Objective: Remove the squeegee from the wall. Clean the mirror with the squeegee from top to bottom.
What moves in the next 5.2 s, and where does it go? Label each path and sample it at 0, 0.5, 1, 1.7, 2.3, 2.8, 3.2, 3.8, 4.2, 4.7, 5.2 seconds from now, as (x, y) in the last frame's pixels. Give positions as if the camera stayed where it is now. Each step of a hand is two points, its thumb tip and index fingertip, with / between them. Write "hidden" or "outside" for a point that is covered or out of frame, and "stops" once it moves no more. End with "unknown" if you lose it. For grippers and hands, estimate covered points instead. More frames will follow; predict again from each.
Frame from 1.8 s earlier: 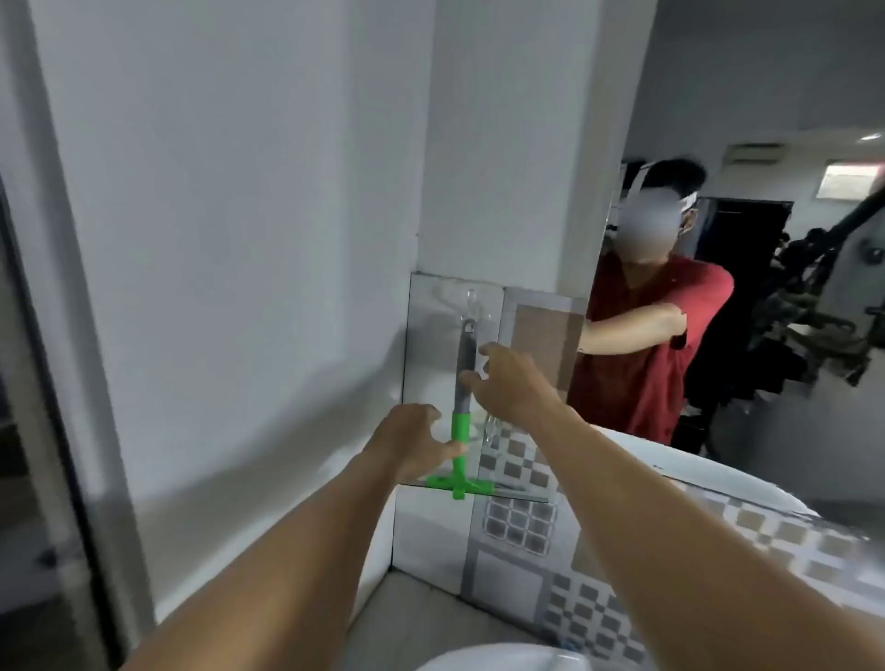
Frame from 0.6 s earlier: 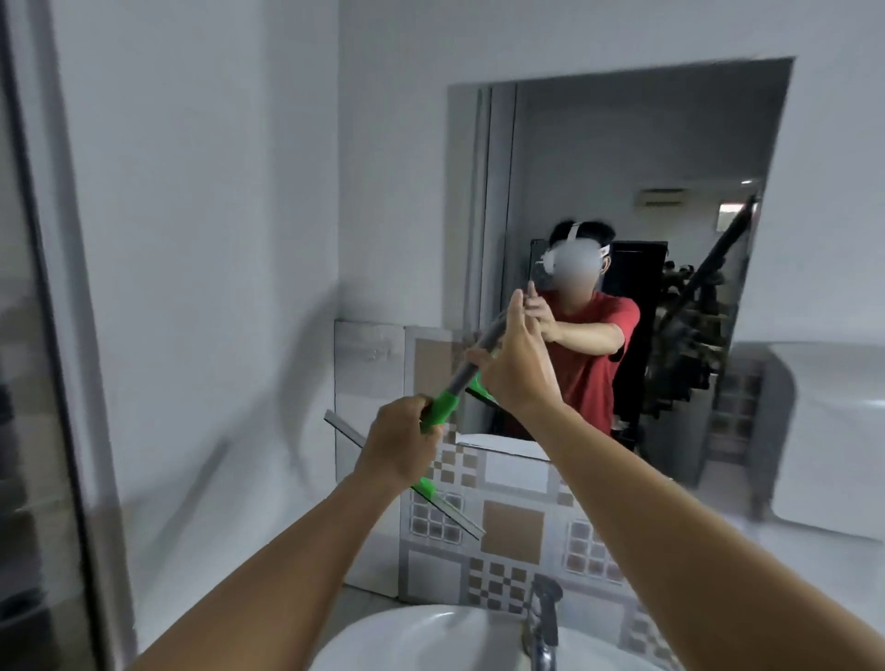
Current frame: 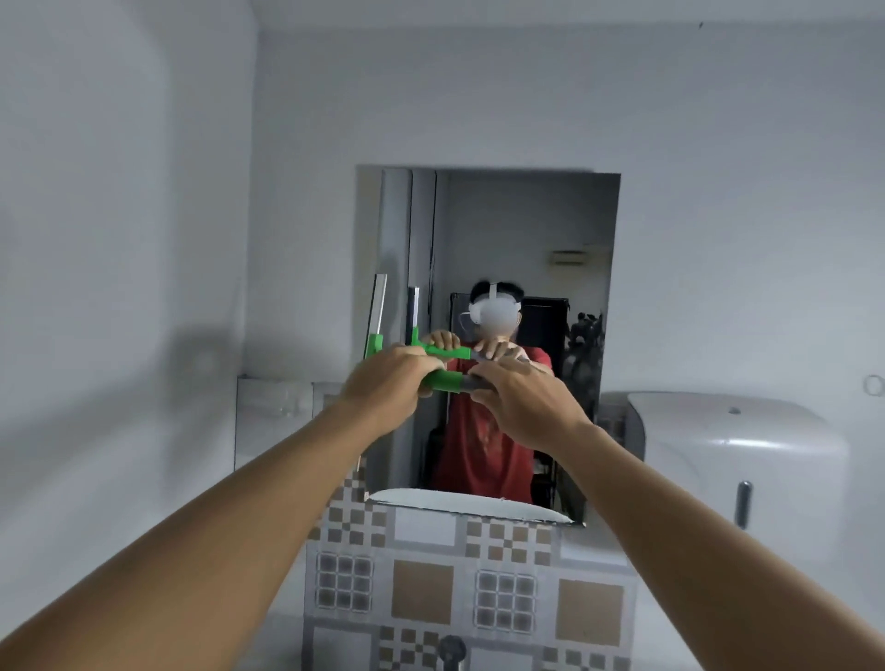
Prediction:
green and grey squeegee: (429, 379) (433, 306) (426, 266) (429, 248) (517, 248) (537, 262) (544, 286) (536, 330) (449, 334) (471, 339) (508, 329)
left hand: (419, 382)/(439, 373) (431, 354)/(438, 341) (426, 402)/(435, 351) (424, 401)/(433, 350) (422, 408)/(431, 354) (419, 395)/(423, 346) (406, 394)/(422, 344) (403, 413)/(410, 369) (397, 415)/(408, 366) (401, 419)/(398, 369) (404, 319)/(407, 286)
right hand: (472, 390)/(472, 376) (479, 328)/(472, 306) (480, 283)/(446, 251) (486, 253)/(447, 225) (565, 280)/(543, 240) (581, 310)/(563, 264) (562, 345)/(568, 294) (521, 378)/(553, 338) (433, 381)/(464, 337) (506, 403)/(495, 340) (565, 378)/(534, 319)

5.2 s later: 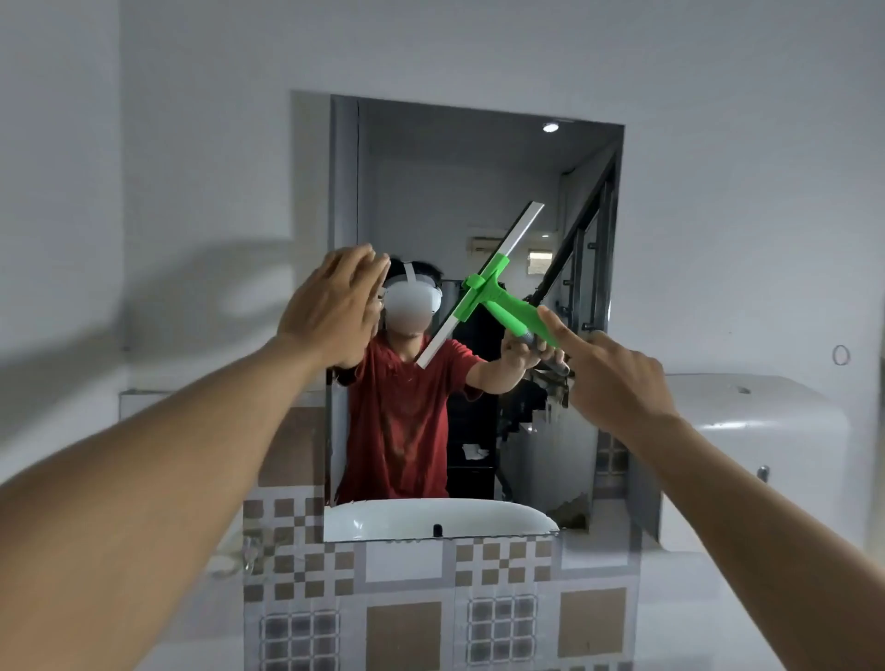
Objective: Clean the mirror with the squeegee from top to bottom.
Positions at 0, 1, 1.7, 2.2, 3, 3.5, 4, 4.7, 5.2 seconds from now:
green and grey squeegee: (516, 310) (487, 405) (426, 399) (514, 381) (542, 461) (434, 466) (420, 489) (505, 480) (544, 521)
left hand: (374, 301)/(375, 258) (374, 259)/(386, 211) (372, 255)/(388, 209) (379, 326)/(386, 266) (376, 332)/(385, 276) (379, 329)/(386, 275) (377, 327)/(387, 273) (390, 360)/(395, 298) (391, 360)/(394, 298)
right hand: (586, 368)/(550, 297) (443, 448)/(505, 414) (478, 487)/(449, 406) (578, 454)/(548, 382) (531, 549)/(564, 479) (391, 538)/(450, 483) (469, 564)/(446, 487) (553, 567)/(538, 487) (542, 610)/(570, 538)

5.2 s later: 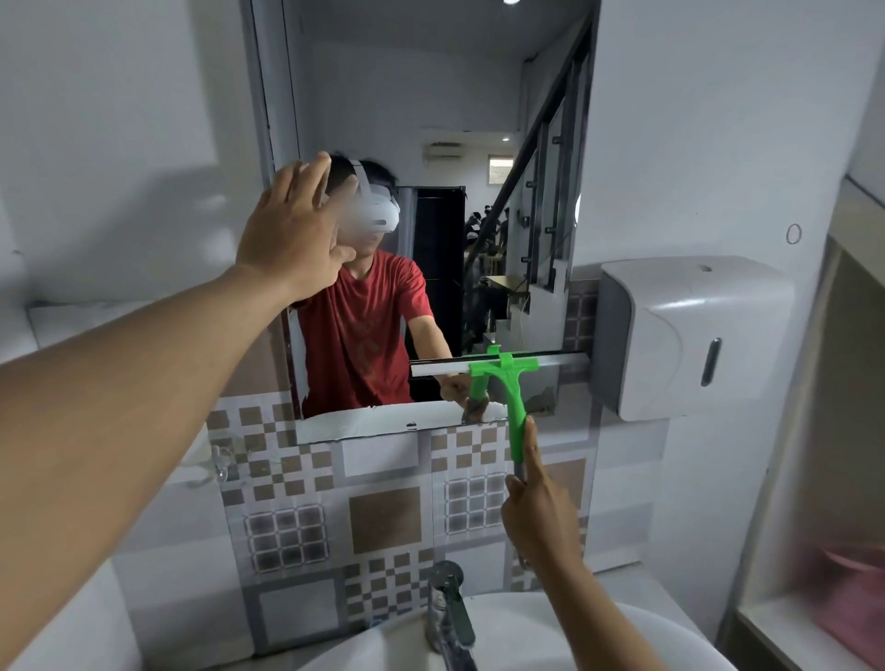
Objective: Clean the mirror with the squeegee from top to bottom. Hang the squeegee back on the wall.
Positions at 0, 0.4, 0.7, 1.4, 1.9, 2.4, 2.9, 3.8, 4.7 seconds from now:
green and grey squeegee: (514, 404) (503, 418) (489, 425) (390, 446) (372, 472) (377, 484) (402, 518) (468, 598) (192, 543)
left hand: (347, 253)/(344, 178) (347, 252)/(345, 176) (348, 252)/(344, 176) (349, 250)/(345, 175) (342, 250)/(343, 186) (347, 279)/(338, 228) (362, 304)/(361, 242) (509, 567)/(500, 524) (191, 480)/(186, 449)
right hand: (513, 480)/(539, 417) (478, 489)/(516, 430) (461, 489)/(502, 430) (332, 505)/(394, 459) (356, 559)/(393, 485) (375, 578)/(399, 492) (432, 582)/(439, 546) (589, 476)/(579, 374) (183, 401)/(161, 345)

